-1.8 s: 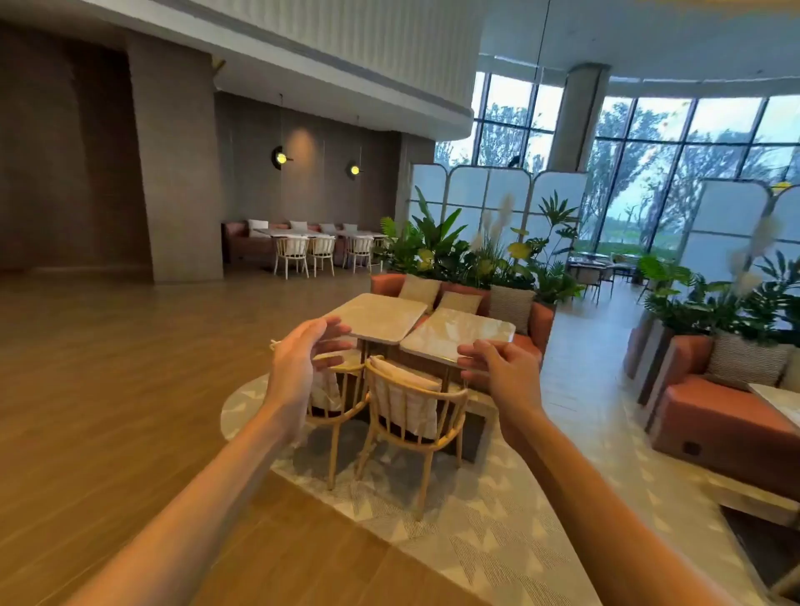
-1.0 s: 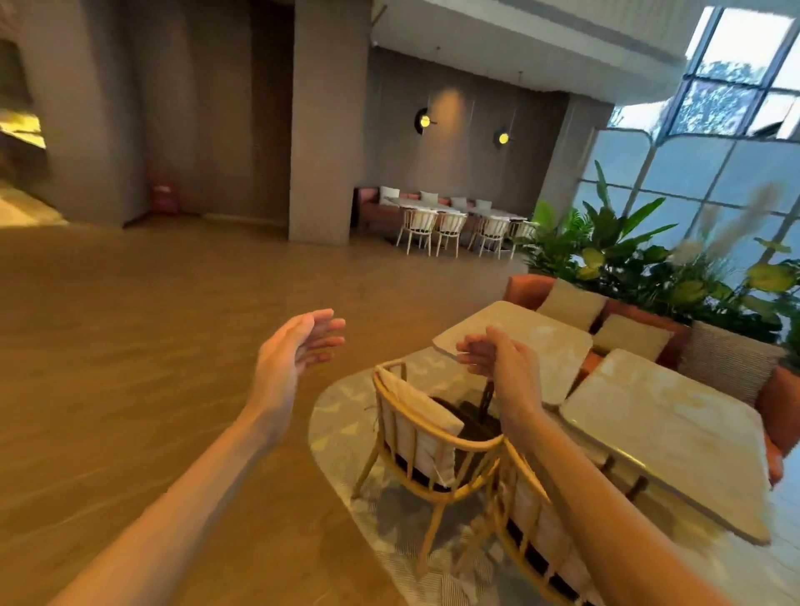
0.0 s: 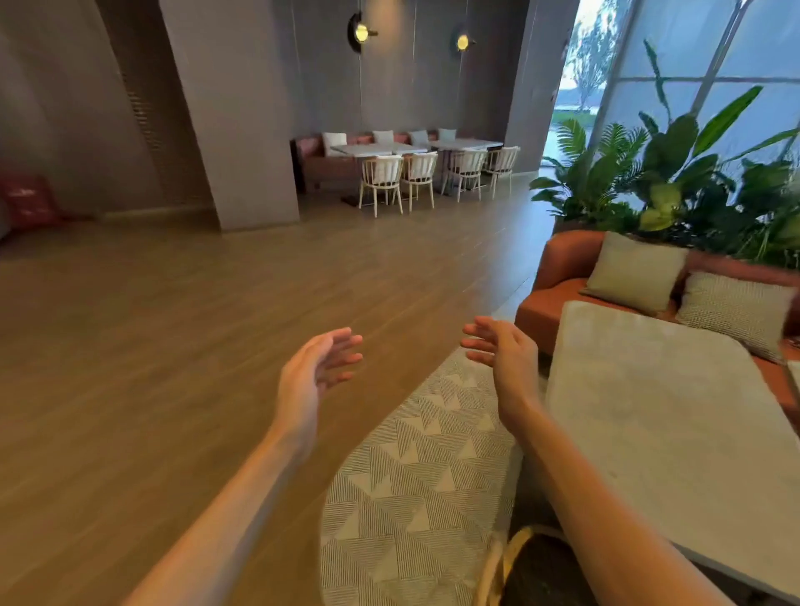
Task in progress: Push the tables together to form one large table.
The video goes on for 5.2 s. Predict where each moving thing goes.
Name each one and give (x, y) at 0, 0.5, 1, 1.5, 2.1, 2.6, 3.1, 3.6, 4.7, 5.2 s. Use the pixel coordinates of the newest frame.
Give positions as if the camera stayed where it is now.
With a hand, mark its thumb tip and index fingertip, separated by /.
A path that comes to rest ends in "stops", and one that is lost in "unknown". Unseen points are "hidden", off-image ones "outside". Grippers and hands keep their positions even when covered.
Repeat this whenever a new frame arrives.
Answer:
beige marble-top table: (672, 427) (672, 427) (672, 427) (672, 427) (672, 427) (672, 427) (665, 416) (673, 414) (692, 403) (675, 402)
left hand: (327, 337)/(353, 330) (384, 213)/(397, 212) (465, 190)/(473, 192) (560, 196)/(564, 198) (585, 253)/(589, 260) (580, 300)/(592, 307) (588, 307)/(604, 312) (604, 309)/(617, 311) (614, 309)/(628, 316) (598, 285)/(603, 293)
right hand: (487, 319)/(470, 321) (472, 235)/(465, 234) (530, 208)/(525, 207) (592, 214)/(589, 214) (588, 260)/(588, 264) (578, 304)/(588, 312) (587, 311)/(594, 318) (599, 311)/(606, 318) (610, 312)/(616, 320) (596, 284)/(604, 296)

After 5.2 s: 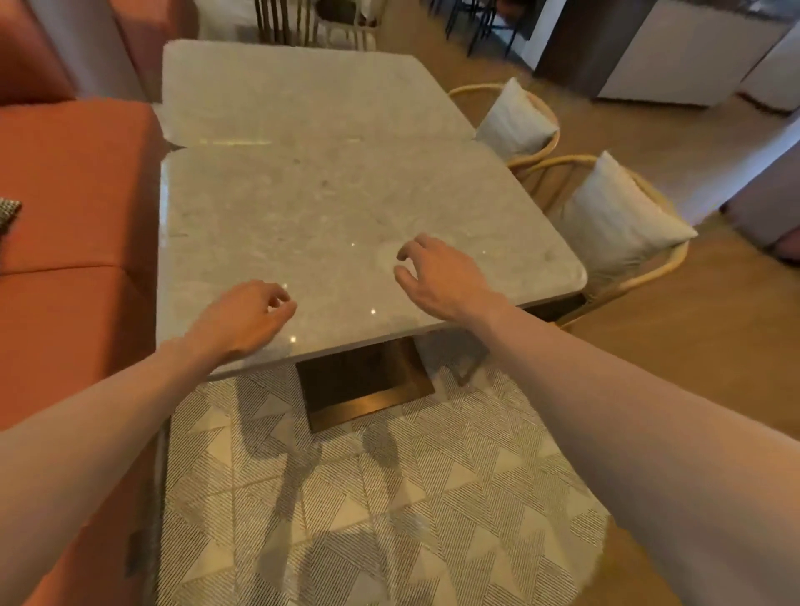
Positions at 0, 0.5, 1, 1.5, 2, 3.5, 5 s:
beige marble-top table: (354, 237) (354, 237) (354, 237) (370, 228) stops
left hand: (295, 303)/(287, 301) (535, 300)/(514, 284) (538, 276)/(520, 258) (545, 272)/(524, 255) (545, 270)/(522, 254) (3, 48)/(54, 55) (316, 116)/(326, 131)
right hand: (397, 261)/(402, 252) (580, 275)/(571, 267) (554, 265)/(547, 255) (550, 265)/(547, 251) (548, 264)/(546, 249) (120, 38)/(95, 31) (325, 142)/(317, 146)

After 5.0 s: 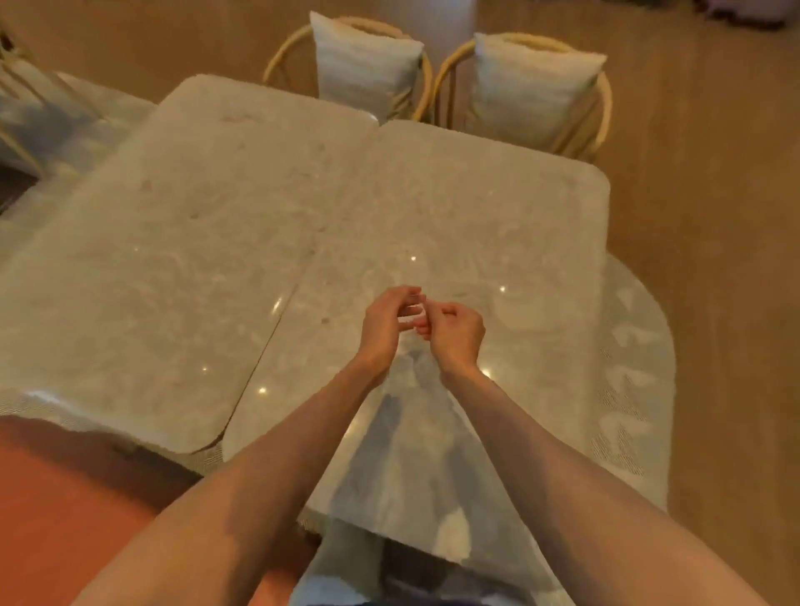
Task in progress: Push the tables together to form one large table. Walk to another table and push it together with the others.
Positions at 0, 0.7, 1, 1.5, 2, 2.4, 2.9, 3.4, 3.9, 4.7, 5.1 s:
beige marble-top table: (456, 300) (456, 300) (456, 300) (445, 311) (443, 312) (444, 309) (437, 293) (437, 293) hidden hidden hidden
left hand: (406, 292)/(423, 293) (281, 432)/(283, 445) (281, 451)/(294, 474) (264, 448)/(290, 460) (261, 449)/(293, 459) (265, 451)/(290, 475) (417, 250)/(437, 260) outside outside unknown
right hand: (429, 302)/(423, 312) (371, 462)/(349, 483) (382, 502)/(356, 531) (385, 501)/(382, 503) (382, 502)/(378, 498) (383, 503)/(368, 510) (484, 279)/(466, 275) outside outside unknown

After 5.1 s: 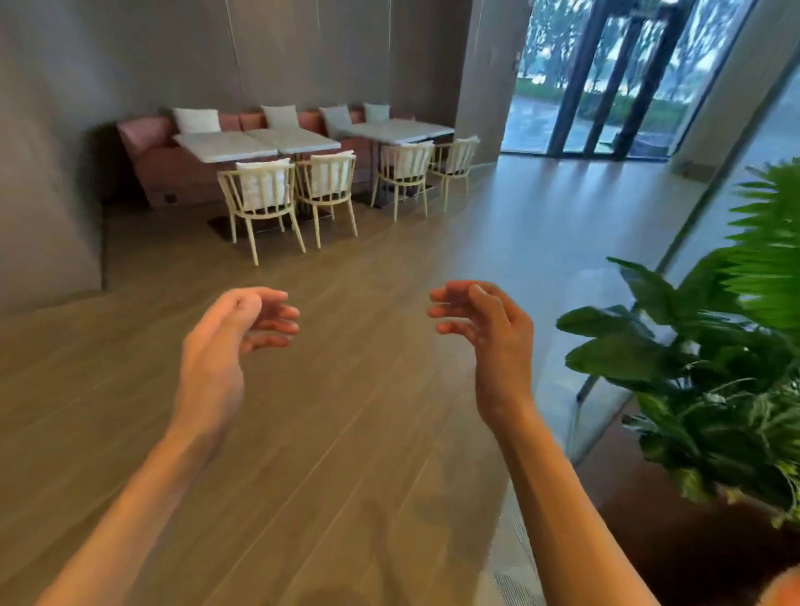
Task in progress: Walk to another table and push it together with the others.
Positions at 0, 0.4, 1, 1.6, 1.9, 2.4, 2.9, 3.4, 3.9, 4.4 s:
left hand: (256, 291)/(292, 292) (350, 164)/(372, 171) (455, 122)/(464, 131) (518, 118)/(525, 122) (558, 122)/(564, 125) (612, 130)/(616, 135) (653, 124)/(656, 126) (693, 149)/(693, 149) (721, 169)/(722, 172) (721, 204)/(729, 208)
right hand: (470, 284)/(446, 285) (459, 176)/(442, 173) (506, 140)/(497, 137) (561, 116)/(555, 118) (593, 120)/(590, 121) (638, 128)/(637, 129) (680, 134)/(676, 134) (697, 153)/(697, 151) (723, 180)/(721, 181) (714, 210)/(717, 215)

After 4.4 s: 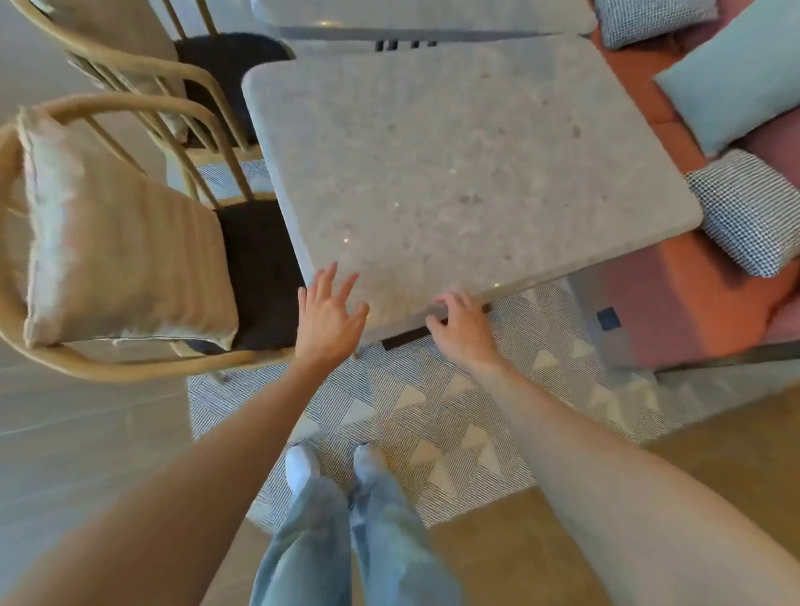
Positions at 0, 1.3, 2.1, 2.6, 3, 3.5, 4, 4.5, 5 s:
grey speckled marble-top table: (462, 169) (474, 146) (476, 132) (474, 126) (479, 129) (426, 155) stops
left hand: (361, 300)/(353, 272) (353, 273)/(335, 243) (342, 253)/(326, 224) (335, 243)/(322, 216) (339, 248)/(325, 219) (529, 238)/(522, 220) (675, 255)/(657, 238) (671, 208)/(651, 196) (644, 191)/(622, 170)
right hand: (426, 316)/(432, 304) (384, 264)/(392, 236) (372, 246)/(383, 221) (366, 239)/(377, 214) (368, 239)/(380, 215) (584, 201)/(583, 182) outside (793, 204)/(781, 194) (688, 203)/(680, 181)

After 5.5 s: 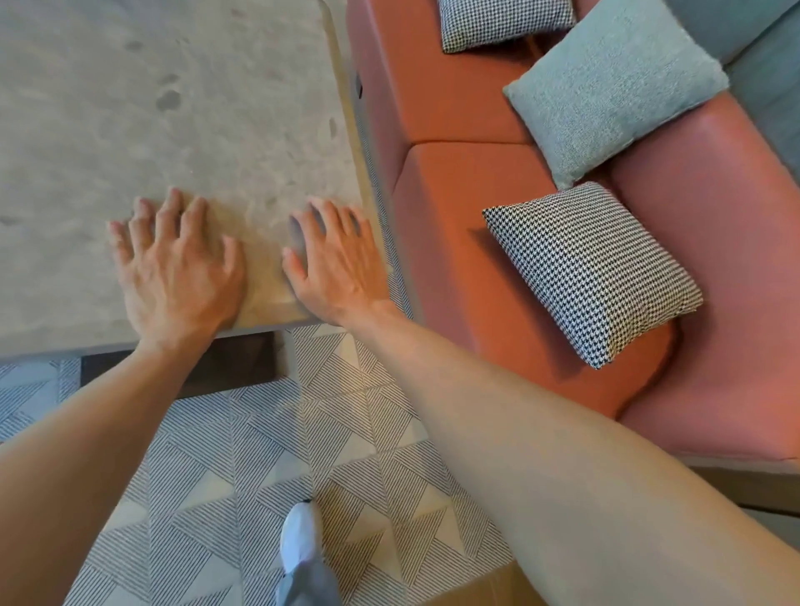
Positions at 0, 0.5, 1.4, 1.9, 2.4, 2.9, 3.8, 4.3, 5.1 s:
grey speckled marble-top table: (81, 125) (73, 125) (55, 117) outside outside outside outside (1, 119) (23, 130)
left hand: (225, 237)/(193, 204) (221, 232)/(195, 205) (223, 229)/(196, 200) (221, 206)/(205, 208) outside (90, 8)/(124, 25) (267, 199)/(274, 180) (329, 186)/(335, 182) (351, 186)/(345, 207)
right hand: (289, 250)/(301, 216) (288, 247)/(298, 215) (292, 248)/(302, 218) (295, 242)/(299, 213) outside outside (305, 54)/(337, 59) (315, 55)/(317, 73) (330, 56)/(326, 85)

